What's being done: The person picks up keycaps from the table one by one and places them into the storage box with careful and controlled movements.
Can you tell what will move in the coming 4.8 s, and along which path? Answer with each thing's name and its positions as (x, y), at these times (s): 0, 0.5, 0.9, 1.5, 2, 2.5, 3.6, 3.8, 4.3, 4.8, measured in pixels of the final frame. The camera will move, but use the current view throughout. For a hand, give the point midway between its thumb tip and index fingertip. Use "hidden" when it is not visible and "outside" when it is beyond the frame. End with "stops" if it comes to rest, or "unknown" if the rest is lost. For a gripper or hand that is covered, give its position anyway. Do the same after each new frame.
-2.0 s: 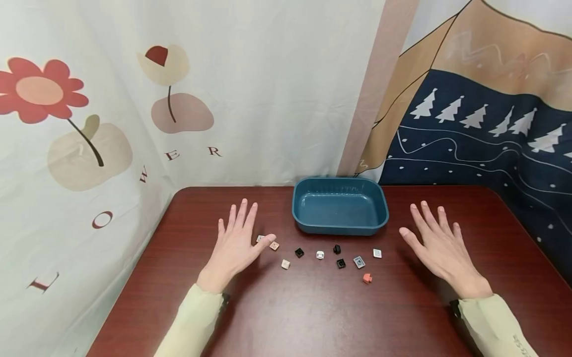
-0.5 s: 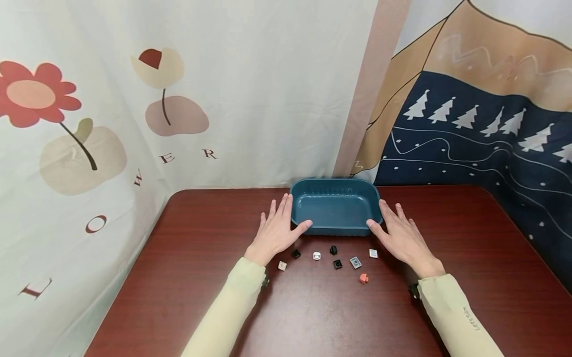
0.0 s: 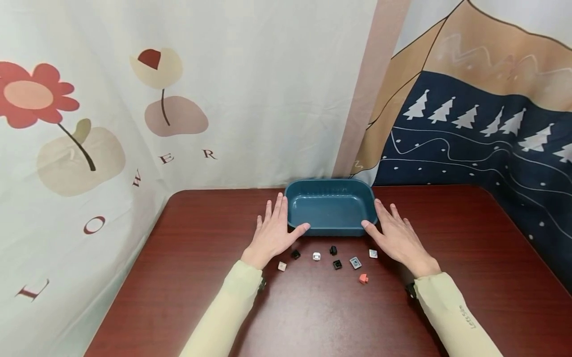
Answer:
white keycap: (373, 254) (373, 254) (373, 254) (373, 254) (375, 259) (380, 247) (355, 210) (351, 209) (346, 212) (343, 215)
right hand: (363, 212) (375, 230) (366, 250) (361, 260) (366, 262) (371, 248) (346, 211) (341, 210) (337, 213) (334, 214)

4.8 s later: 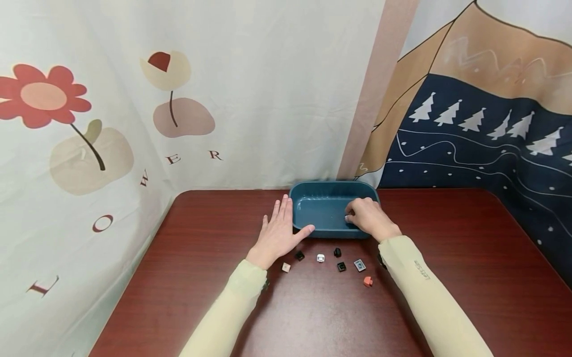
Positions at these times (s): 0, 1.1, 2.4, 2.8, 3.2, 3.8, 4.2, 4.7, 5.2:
orange-red keycap: (368, 282) (368, 282) (370, 260) (371, 221) (368, 207) (359, 207) (357, 211) (359, 212) (361, 214)
right hand: (338, 215) (349, 245) (359, 262) (362, 223) (359, 209) (350, 208) (349, 211) stops

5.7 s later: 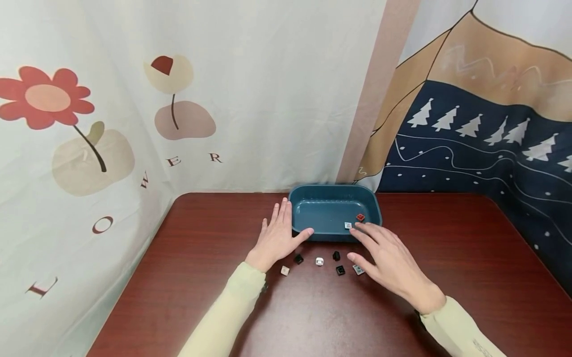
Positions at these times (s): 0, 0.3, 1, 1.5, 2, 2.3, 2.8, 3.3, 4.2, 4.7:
gray keycap: (358, 269) (358, 269) (358, 269) (358, 277) (359, 276) (356, 249) (355, 216) (347, 206) (339, 220) (338, 225)
right hand: (343, 244) (341, 260) (342, 281) (351, 281) (350, 278) (347, 252) (347, 220) (338, 207) (329, 220) (328, 224)

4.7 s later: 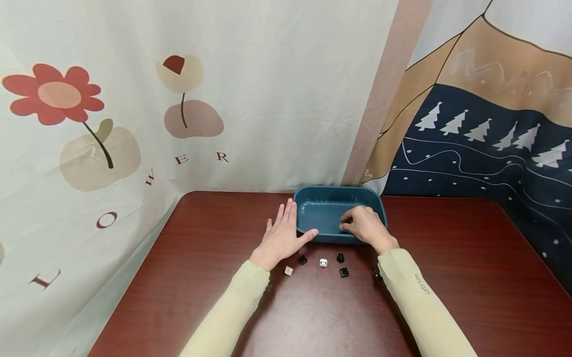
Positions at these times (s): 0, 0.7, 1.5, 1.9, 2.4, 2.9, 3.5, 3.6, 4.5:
black keycap: (344, 272) (344, 272) (344, 272) (342, 282) (349, 271) (358, 238) (353, 222) (351, 219) (338, 218)
right hand: (333, 225) (337, 219) (329, 281) (334, 286) (340, 274) (348, 241) (343, 226) (343, 222) (327, 219)

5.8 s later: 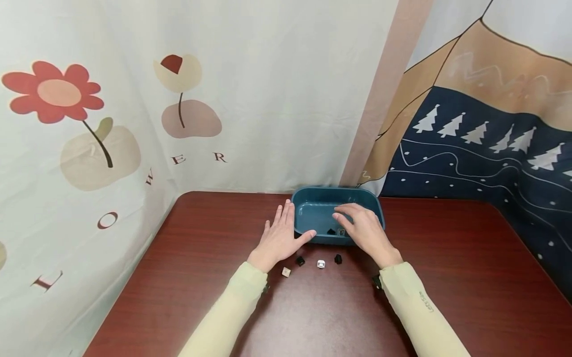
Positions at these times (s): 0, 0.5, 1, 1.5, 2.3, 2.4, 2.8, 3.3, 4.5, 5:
black keycap: (338, 259) (338, 259) (338, 259) (338, 259) hidden hidden hidden (339, 276) (344, 266) (344, 254)
right hand: (326, 214) (327, 225) (325, 243) (323, 263) (322, 275) (323, 275) (329, 276) (334, 280) (333, 269) (334, 257)

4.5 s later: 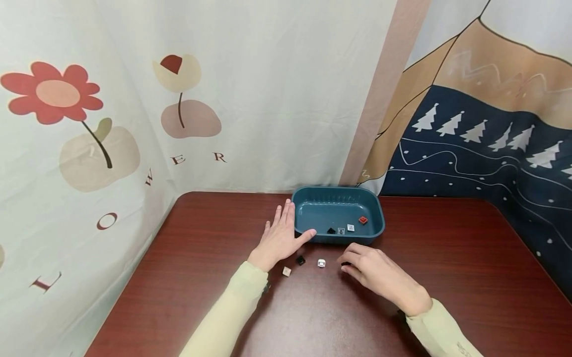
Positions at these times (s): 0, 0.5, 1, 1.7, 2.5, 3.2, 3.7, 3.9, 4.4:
black keycap: (344, 265) (344, 253) (349, 231) (362, 212) (363, 216) (361, 218) hidden hidden hidden
right hand: (333, 268) (334, 256) (338, 236) (351, 213) (353, 216) (352, 216) (348, 216) (344, 218) (335, 232)

